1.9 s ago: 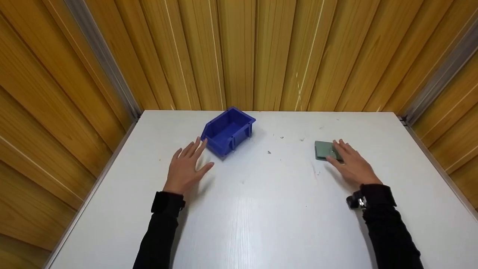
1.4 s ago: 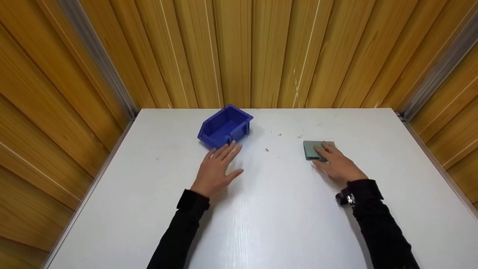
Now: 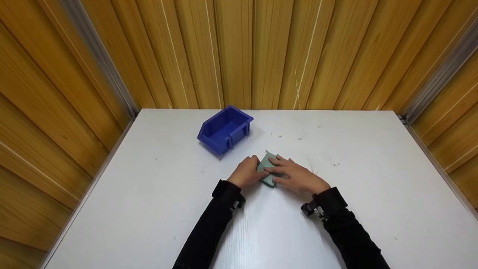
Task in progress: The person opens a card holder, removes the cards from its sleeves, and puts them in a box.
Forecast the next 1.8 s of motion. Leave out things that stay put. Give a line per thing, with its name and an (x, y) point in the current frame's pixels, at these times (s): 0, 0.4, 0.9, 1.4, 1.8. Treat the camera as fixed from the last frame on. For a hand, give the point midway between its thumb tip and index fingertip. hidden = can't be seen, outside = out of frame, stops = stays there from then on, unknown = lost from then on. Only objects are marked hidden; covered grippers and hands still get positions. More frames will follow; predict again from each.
green card holder: (270, 169) (267, 168) (264, 162) (266, 159) (267, 158)
left hand: (268, 172) (265, 171) (263, 161) (267, 159) (269, 156)
right hand: (274, 176) (271, 173) (272, 164) (275, 161) (276, 162)

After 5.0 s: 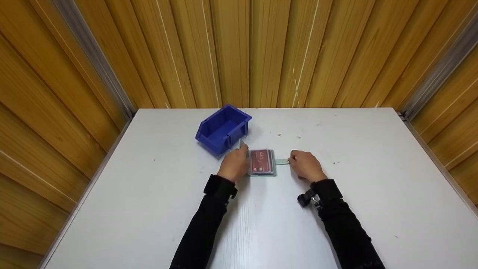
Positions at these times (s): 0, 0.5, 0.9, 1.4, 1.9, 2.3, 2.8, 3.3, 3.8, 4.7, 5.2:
left hand: (250, 157) (248, 162) (249, 164) (249, 164) (250, 163) (262, 163) (263, 164) (263, 164) (263, 164) (261, 162) (255, 161)
right hand: (294, 164) (301, 163) (302, 163) (277, 160) (276, 162) stops

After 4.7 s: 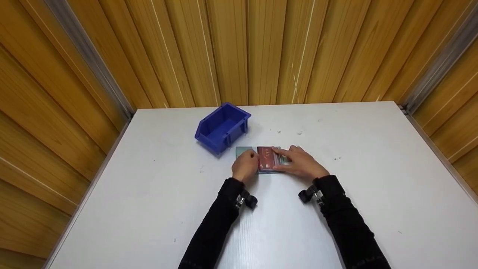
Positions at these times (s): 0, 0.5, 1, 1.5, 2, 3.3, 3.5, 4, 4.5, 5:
red VIP card: (266, 158) (260, 158) (248, 156) (251, 148) (252, 148) (211, 132) (209, 134) (214, 131) stops
left hand: (262, 160) (256, 159) (245, 156) (246, 150) (248, 150) (207, 136) (205, 138) (210, 134) stops

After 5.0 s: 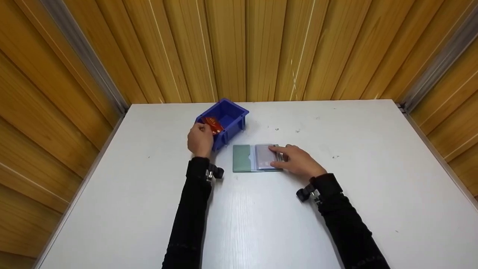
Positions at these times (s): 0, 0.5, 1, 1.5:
left hand: (210, 129) (214, 138) stops

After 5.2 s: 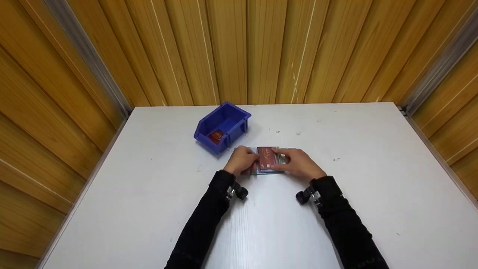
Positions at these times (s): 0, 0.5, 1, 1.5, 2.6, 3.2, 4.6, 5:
red VIP card: (267, 158) (266, 158) (260, 158) (247, 156) (210, 129) (213, 136) (216, 136) hidden
left hand: (263, 162) (263, 162) (255, 162) (242, 160) (209, 132) (215, 140) (218, 143) (228, 133)

